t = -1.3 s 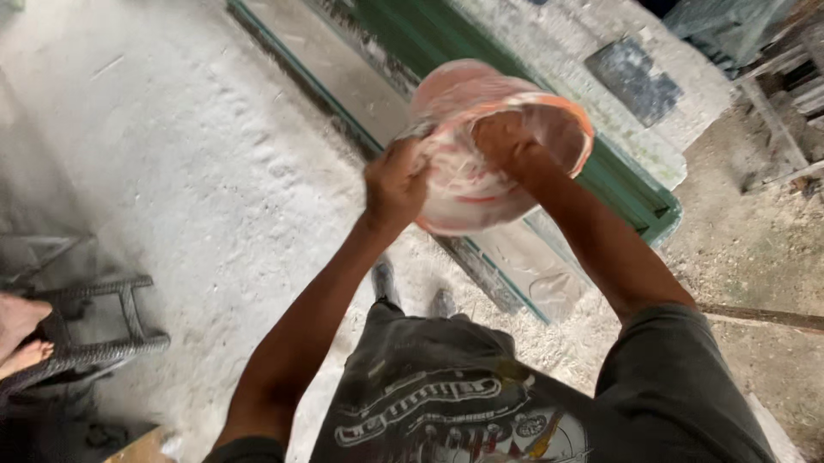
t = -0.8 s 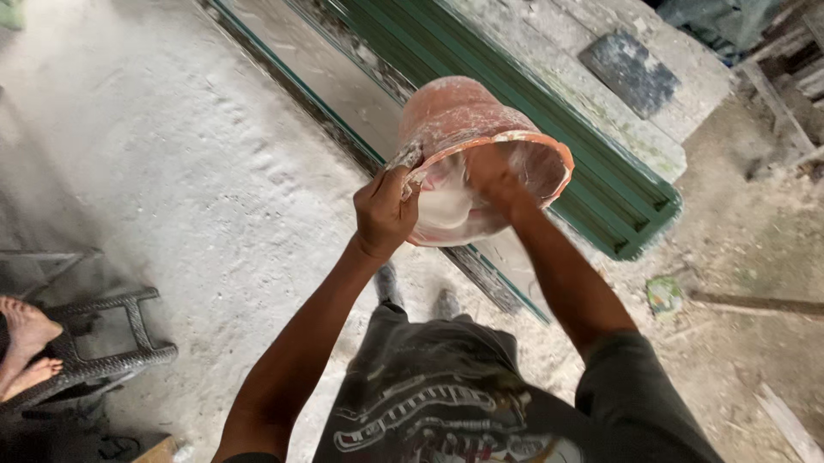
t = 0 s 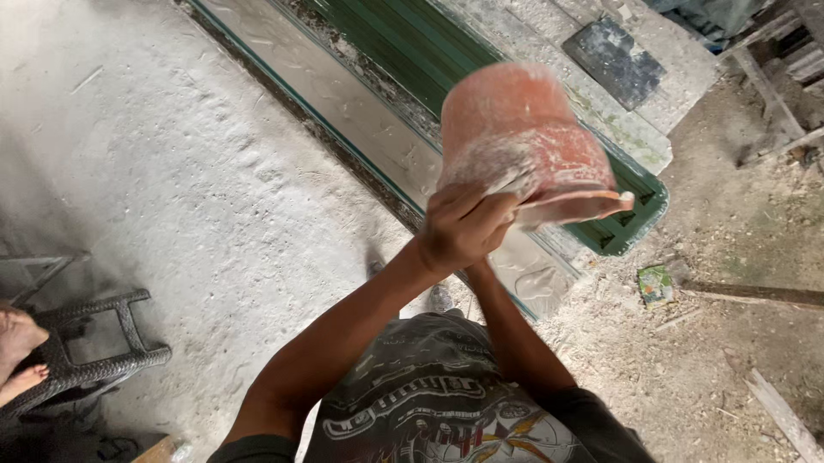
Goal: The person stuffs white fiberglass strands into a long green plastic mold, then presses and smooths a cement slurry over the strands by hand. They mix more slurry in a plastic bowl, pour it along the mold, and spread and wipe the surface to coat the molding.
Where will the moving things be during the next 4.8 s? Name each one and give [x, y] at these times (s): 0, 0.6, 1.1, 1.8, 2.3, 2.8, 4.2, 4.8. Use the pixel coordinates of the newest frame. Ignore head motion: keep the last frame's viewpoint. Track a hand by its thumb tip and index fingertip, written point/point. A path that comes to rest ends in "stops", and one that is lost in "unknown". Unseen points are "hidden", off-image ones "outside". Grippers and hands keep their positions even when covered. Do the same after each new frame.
orange plastic bucket: [525, 148] [257, 126] [117, 127] outside outside outside outside outside
left hand: [502, 202]/[503, 196] [208, 137]/[202, 135] [67, 157]/[73, 163] outside outside outside outside outside
right hand: [464, 187]/[450, 191] [375, 112]/[361, 126] [377, 18]/[369, 27] outside outside outside outside outside

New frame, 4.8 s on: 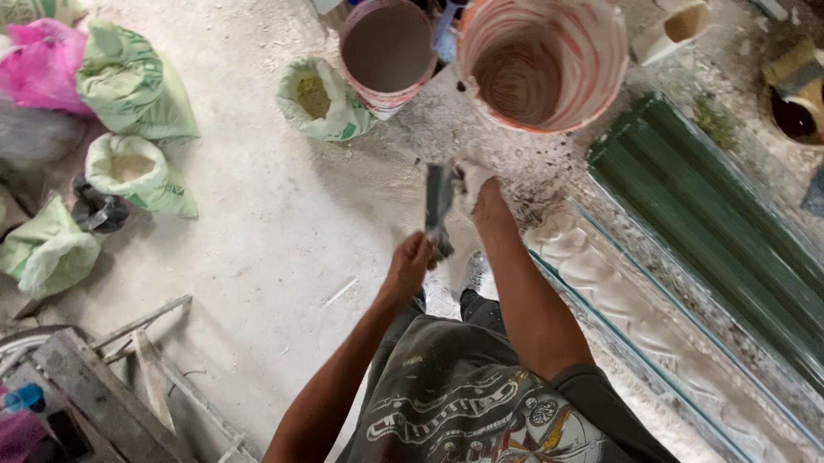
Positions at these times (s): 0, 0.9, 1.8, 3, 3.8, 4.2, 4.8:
dark flat scraper blade: [438, 208] [435, 208] [524, 204] [546, 212] [629, 288] [741, 387] outside
left hand: [428, 238]/[439, 251] [434, 244]/[436, 241] [491, 226]/[489, 215] [490, 212]/[490, 202] [566, 266]/[559, 253] [661, 347]/[661, 337] outside/[775, 456]
right hand: [448, 153]/[448, 152] [513, 193]/[519, 187] [551, 170]/[548, 156] [562, 176]/[562, 169] [639, 227]/[634, 220] [727, 309]/[723, 305] outside

